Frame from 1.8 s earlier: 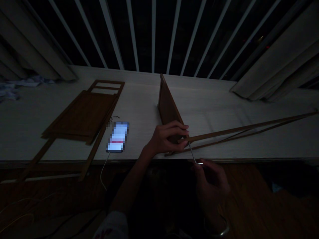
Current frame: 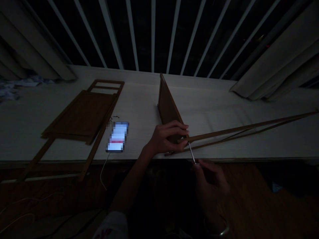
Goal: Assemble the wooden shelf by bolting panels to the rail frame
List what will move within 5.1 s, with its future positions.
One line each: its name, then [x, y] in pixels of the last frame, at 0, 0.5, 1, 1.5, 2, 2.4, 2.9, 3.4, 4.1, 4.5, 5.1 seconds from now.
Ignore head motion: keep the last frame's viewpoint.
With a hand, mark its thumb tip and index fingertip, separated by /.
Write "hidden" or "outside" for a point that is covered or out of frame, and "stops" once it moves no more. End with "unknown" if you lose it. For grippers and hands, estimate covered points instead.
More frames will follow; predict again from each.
right hand: [195, 166]/[198, 165] [196, 166]/[198, 165] [195, 167]/[197, 165] [194, 166]/[197, 165] [194, 166]/[197, 165] [194, 167]/[196, 166] [193, 166]/[194, 166] [192, 166]/[194, 166] [193, 167]/[193, 167] stops

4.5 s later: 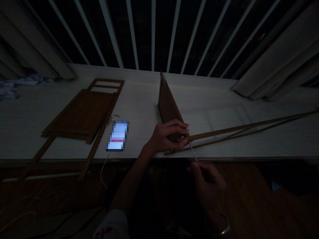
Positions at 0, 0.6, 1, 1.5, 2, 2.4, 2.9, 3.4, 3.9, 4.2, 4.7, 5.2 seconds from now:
right hand: [192, 165]/[192, 166] [192, 165]/[192, 166] [192, 165]/[191, 165] [192, 164]/[195, 160] [193, 165]/[193, 161] [196, 165]/[194, 161] [195, 164]/[194, 161] [194, 163]/[194, 160] [194, 164]/[193, 160] stops

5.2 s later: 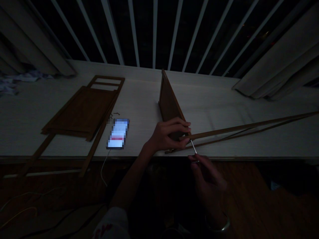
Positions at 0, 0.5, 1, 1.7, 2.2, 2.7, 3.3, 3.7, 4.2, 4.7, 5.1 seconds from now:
right hand: [192, 166]/[193, 158] [192, 165]/[192, 158] [191, 165]/[192, 160] [191, 165]/[192, 161] [192, 164]/[194, 161] [195, 164]/[197, 161] [197, 164]/[198, 164] stops

